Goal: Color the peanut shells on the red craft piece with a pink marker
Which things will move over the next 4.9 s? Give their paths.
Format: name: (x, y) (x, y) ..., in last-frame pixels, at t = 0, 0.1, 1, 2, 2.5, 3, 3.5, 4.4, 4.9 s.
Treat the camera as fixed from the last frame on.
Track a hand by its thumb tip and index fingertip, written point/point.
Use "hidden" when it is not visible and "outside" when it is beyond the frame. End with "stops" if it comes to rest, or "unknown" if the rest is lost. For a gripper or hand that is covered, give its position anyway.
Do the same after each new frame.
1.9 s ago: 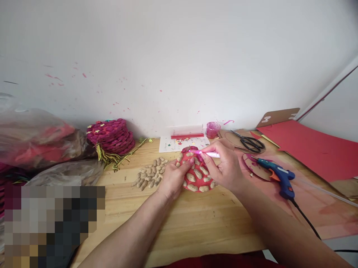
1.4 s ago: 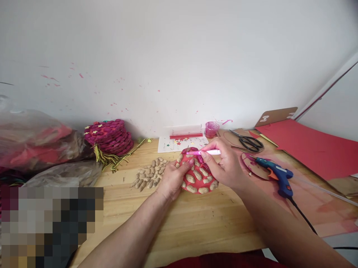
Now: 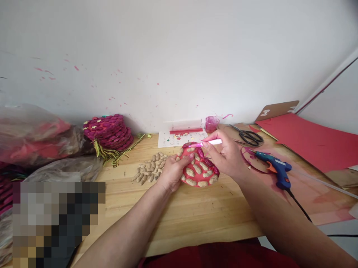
red craft piece with peanut shells: (198, 166) (197, 165) (188, 156) (189, 156) (189, 159) (182, 151) (188, 156) (185, 152) (193, 158)
pink and white marker: (206, 144) (211, 139) (208, 136) (220, 127) (205, 130) (221, 128) (202, 130) (227, 125) (230, 124)
left hand: (199, 154)/(196, 156) (198, 153)/(195, 155) (186, 147)/(183, 147) (182, 148)/(182, 146) (189, 149)/(187, 146) (175, 141)/(176, 141) (191, 155)/(193, 151) (182, 143)/(181, 146) (193, 148)/(191, 151)
right hand: (205, 142)/(207, 143) (208, 137)/(212, 138) (207, 146)/(200, 138) (232, 128)/(224, 127) (202, 146)/(194, 138) (214, 144)/(210, 133) (193, 149)/(190, 136) (210, 142)/(214, 126) (234, 117)/(231, 118)

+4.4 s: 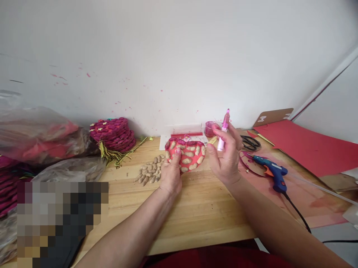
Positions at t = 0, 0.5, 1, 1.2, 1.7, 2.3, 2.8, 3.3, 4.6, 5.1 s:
red craft piece with peanut shells: (186, 154) (193, 160) (191, 158) (191, 158) (192, 159) (200, 165) (200, 168) stops
pink and white marker: (224, 130) (227, 128) (214, 122) (213, 121) (213, 121) (213, 133) (206, 145) stops
left hand: (183, 146)/(182, 149) (193, 151)/(191, 154) (191, 149)/(189, 151) (191, 149)/(189, 153) (193, 150)/(190, 153) (197, 155)/(196, 157) (200, 157)/(198, 160) stops
right hand: (209, 145)/(212, 130) (231, 122)/(228, 123) (211, 124)/(214, 124) (210, 124)/(215, 124) (209, 123)/(213, 125) (215, 125)/(215, 129) (205, 144)/(205, 144) (207, 142)/(207, 143) (209, 141)/(208, 142) (207, 143)/(207, 144)

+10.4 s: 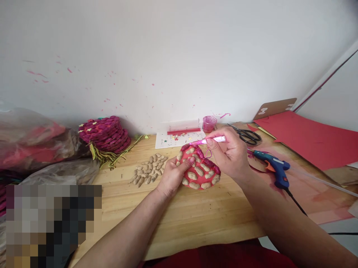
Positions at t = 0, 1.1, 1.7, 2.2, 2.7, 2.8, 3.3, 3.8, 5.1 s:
red craft piece with peanut shells: (199, 168) (197, 167) (195, 162) (194, 159) (194, 159) (194, 158) (192, 156) (190, 152) (188, 150)
left hand: (197, 158)/(196, 160) (197, 158)/(194, 158) (197, 157)/(194, 158) (196, 156)/(193, 155) (196, 155)/(193, 157) (196, 155)/(193, 156) (191, 155)/(190, 157) (189, 155)/(186, 160) (188, 154)/(185, 158)

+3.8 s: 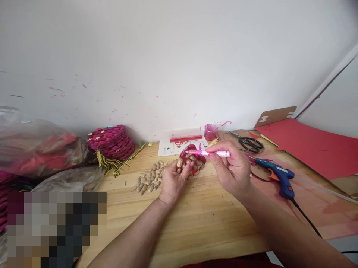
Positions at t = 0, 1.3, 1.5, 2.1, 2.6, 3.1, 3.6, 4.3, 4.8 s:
red craft piece with peanut shells: (192, 160) (189, 157) (189, 156) (186, 155) (187, 154) (187, 155) (189, 156) (191, 160) (187, 159)
pink and white marker: (208, 153) (208, 154) (211, 150) (211, 153) (212, 154) (211, 151) (212, 150) (210, 149) (225, 135)
left hand: (191, 163)/(188, 168) (189, 162)/(187, 166) (188, 161)/(187, 165) (186, 160)/(185, 161) (186, 160)/(185, 160) (186, 160)/(185, 161) (189, 161)/(185, 168) (194, 162)/(190, 163) (185, 153)/(184, 155)
right hand: (210, 153)/(207, 151) (210, 154)/(208, 152) (213, 151)/(211, 149) (211, 154)/(209, 153) (211, 154)/(210, 153) (211, 153)/(210, 150) (213, 151)/(212, 148) (211, 150)/(209, 149) (227, 132)/(227, 133)

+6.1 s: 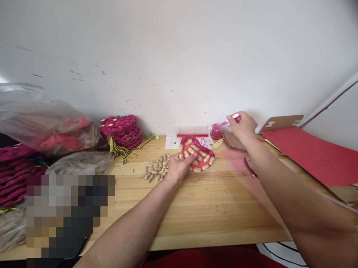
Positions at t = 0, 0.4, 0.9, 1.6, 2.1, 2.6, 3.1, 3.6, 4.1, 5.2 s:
pink and white marker: (229, 120) (220, 144) (216, 149) (222, 146) (221, 149) (219, 151) (223, 146) (220, 150) (225, 144) (223, 147)
left hand: (201, 153)/(196, 152) (204, 156)/(200, 157) (202, 160)/(199, 162) (200, 159)/(197, 163) (199, 160)/(195, 165) (199, 159)/(195, 165) (202, 160)/(198, 164) (201, 160)/(196, 166) (201, 159)/(197, 161) (204, 158)/(199, 159)
right hand: (228, 117)/(229, 121) (221, 143)/(220, 140) (217, 148)/(215, 148) (222, 147)/(220, 146) (221, 149)/(219, 148) (220, 150)/(218, 149) (223, 145)/(221, 145) (219, 151)/(217, 151) (226, 145)/(223, 144) (222, 148)/(219, 147)

